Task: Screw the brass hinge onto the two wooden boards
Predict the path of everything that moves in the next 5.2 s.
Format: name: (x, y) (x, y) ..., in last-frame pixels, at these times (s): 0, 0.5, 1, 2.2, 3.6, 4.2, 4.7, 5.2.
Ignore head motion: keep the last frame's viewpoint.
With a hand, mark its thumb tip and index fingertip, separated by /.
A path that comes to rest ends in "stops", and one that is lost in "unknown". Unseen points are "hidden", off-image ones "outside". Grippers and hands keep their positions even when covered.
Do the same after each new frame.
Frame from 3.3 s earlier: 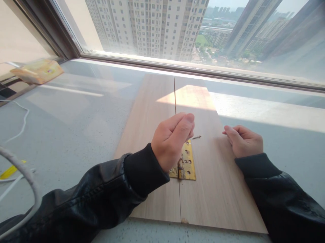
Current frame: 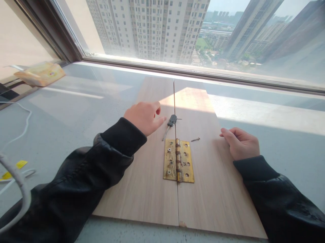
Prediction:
short screwdriver with black handle: (170, 124) (163, 112) (171, 126) (172, 130) (173, 133) (173, 133) (170, 131) (169, 137)
left hand: (168, 120)/(159, 120) (169, 108)/(168, 105) (175, 124)/(172, 120) (182, 136)/(167, 128) (178, 136)/(165, 136) (185, 132)/(162, 133) (180, 133)/(166, 134) (183, 135)/(157, 140)

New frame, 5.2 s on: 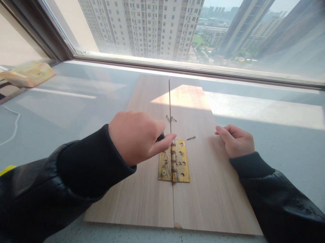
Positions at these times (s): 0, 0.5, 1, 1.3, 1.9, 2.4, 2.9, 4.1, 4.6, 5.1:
short screwdriver with black handle: (161, 138) (162, 141) (167, 136) (167, 135) (169, 135) (166, 137) (164, 132) (165, 134) (163, 134) (168, 136)
left hand: (175, 135)/(148, 142) (172, 145)/(155, 143) (184, 140)/(152, 143) (177, 133)/(152, 138) (178, 137)/(161, 139) (179, 138)/(158, 144) (174, 136)/(160, 137) (175, 145)/(169, 141) (174, 143)/(169, 141) (176, 145)/(173, 143)

